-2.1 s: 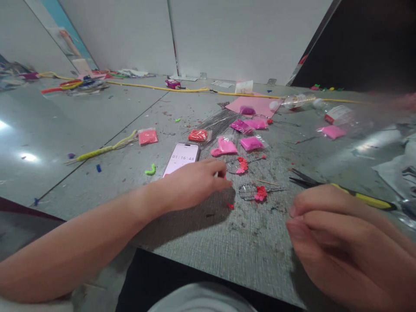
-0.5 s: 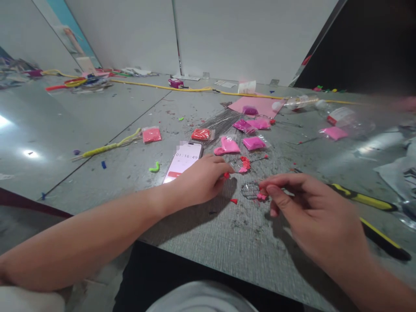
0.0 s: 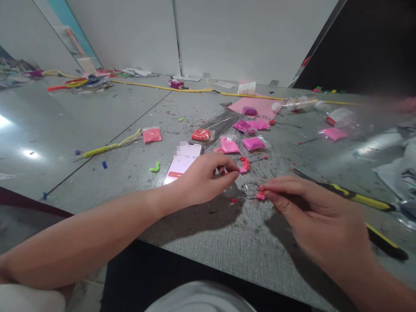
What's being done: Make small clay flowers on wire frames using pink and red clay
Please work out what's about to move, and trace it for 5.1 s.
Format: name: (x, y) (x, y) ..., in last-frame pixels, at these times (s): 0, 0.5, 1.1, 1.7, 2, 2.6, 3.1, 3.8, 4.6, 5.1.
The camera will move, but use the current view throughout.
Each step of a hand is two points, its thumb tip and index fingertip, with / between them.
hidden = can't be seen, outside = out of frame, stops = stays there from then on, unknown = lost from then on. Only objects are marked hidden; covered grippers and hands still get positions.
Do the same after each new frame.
small red clay flower: (234, 201) hidden hidden hidden hidden (234, 202) (241, 196) (261, 210) (263, 206) (263, 206)
left hand: (238, 176)/(239, 176) (257, 195)/(252, 202) (258, 206)/(253, 212) (247, 221)/(246, 225) (255, 210)/(256, 215) (229, 203)/(233, 201) (239, 198)/(240, 199) (260, 222)/(259, 212) (263, 211)/(262, 215) (266, 216)/(266, 218)
right hand: (267, 193)/(263, 191) (264, 199)/(258, 197) (258, 210)/(245, 203) (253, 217)/(250, 223) (255, 212)/(263, 207) (270, 194)/(269, 187) unknown

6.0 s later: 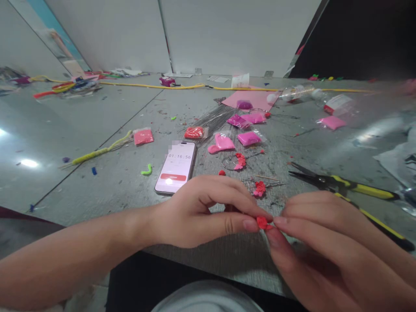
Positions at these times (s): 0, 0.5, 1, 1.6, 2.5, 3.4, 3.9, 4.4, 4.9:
small red clay flower: (262, 223) (263, 222) (261, 226) (262, 239) (260, 243) (225, 215) stops
small red clay ball: (222, 173) (222, 173) (222, 173) (222, 173) (222, 173) (229, 179) (233, 182) (239, 202) hidden
left hand: (263, 233)/(274, 232) (261, 231)/(269, 225) (261, 243)/(268, 230) (263, 256)/(277, 248) (254, 260)/(270, 248) (221, 192)/(235, 195) (238, 183)/(240, 177) (253, 211)/(247, 199) (253, 208)/(252, 206)
right hand: (274, 218)/(275, 231) (274, 219)/(279, 231) (272, 226)/(301, 269) (269, 238)/(288, 264) (276, 229)/(289, 265) (276, 215)/(287, 235) (266, 194)/(269, 202) (255, 206)/(247, 205) (254, 205)/(252, 213)

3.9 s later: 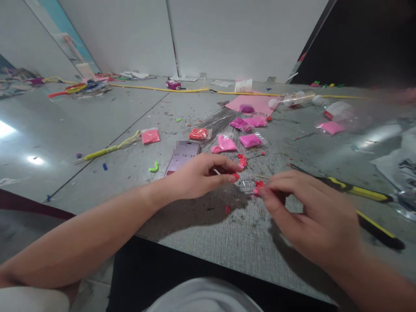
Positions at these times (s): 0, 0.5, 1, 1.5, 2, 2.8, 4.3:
small red clay ball: (235, 177) (240, 190) hidden hidden hidden hidden hidden
left hand: (239, 180)/(241, 175) (252, 203)/(247, 193) (252, 201)/(251, 200) (221, 175)/(222, 166) (239, 177)/(233, 181) (253, 204)/(244, 209) (225, 201)/(232, 212)
right hand: (264, 189)/(267, 196) (254, 199)/(247, 198) (253, 199)/(251, 206) (257, 187)/(264, 186) (256, 188)/(258, 184) (255, 202)/(239, 201) (254, 196)/(258, 202)

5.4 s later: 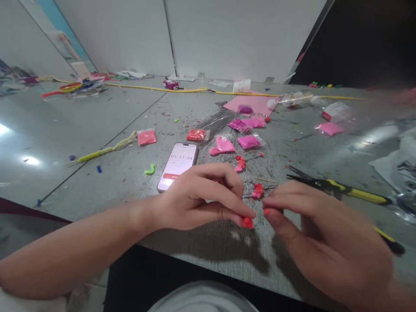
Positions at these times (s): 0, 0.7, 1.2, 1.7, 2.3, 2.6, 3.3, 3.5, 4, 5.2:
small red clay flower: (248, 223) (257, 222) (259, 222) (259, 224) (261, 228) (260, 225) (257, 223) (254, 218) (230, 223) (228, 222)
left hand: (247, 225)/(254, 224) (260, 233)/(265, 227) (262, 237)/(264, 226) (262, 234)/(274, 231) (263, 241)/(267, 232) (268, 245)/(262, 234) (267, 245)/(257, 231) (258, 231)/(257, 223) (228, 214)/(236, 216) (249, 206)/(245, 196)
right hand: (269, 209)/(263, 208) (270, 222)/(257, 217) (271, 222)/(260, 217) (271, 227)/(271, 234) (273, 229)/(276, 235) (268, 219)/(276, 225) (267, 218)/(272, 225) (268, 216)/(275, 222) (270, 194)/(281, 201) (252, 203)/(249, 207)

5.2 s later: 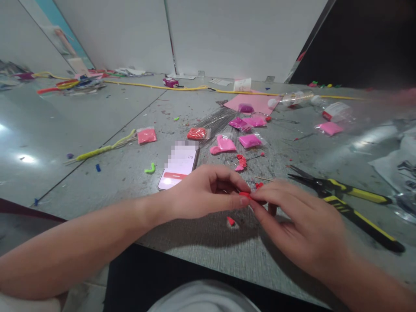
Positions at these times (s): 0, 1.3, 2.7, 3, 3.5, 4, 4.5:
small red clay ball: (244, 195) hidden (221, 180) (243, 197) (218, 180) hidden hidden
left hand: (252, 205)/(248, 195) (254, 200)/(252, 206) (222, 188)/(222, 183) (253, 199)/(249, 204) (224, 182)/(224, 177) (253, 206)/(245, 212) (253, 208)/(247, 212)
right hand: (255, 202)/(252, 206) (261, 202)/(247, 200) (259, 190)/(264, 194) (253, 203)/(247, 200) (256, 194)/(248, 191) (254, 205)/(239, 200) (254, 206)/(243, 204)

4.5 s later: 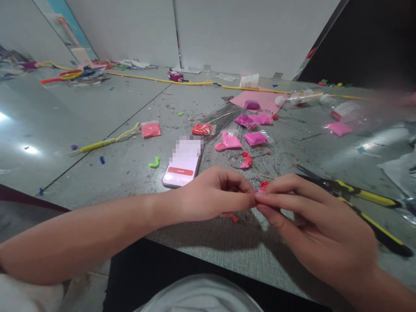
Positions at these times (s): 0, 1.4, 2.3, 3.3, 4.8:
small red clay flower: (235, 218) (238, 219) (279, 211) (284, 212) (253, 217)
left hand: (263, 205)/(256, 209) (233, 219)/(241, 221) (273, 217)/(287, 218) (279, 223)/(293, 221) (253, 220)/(258, 220)
right hand: (263, 204)/(253, 201) (275, 198)/(271, 200) (293, 220)/(278, 212) (288, 220)/(278, 212) (317, 206)/(323, 227)

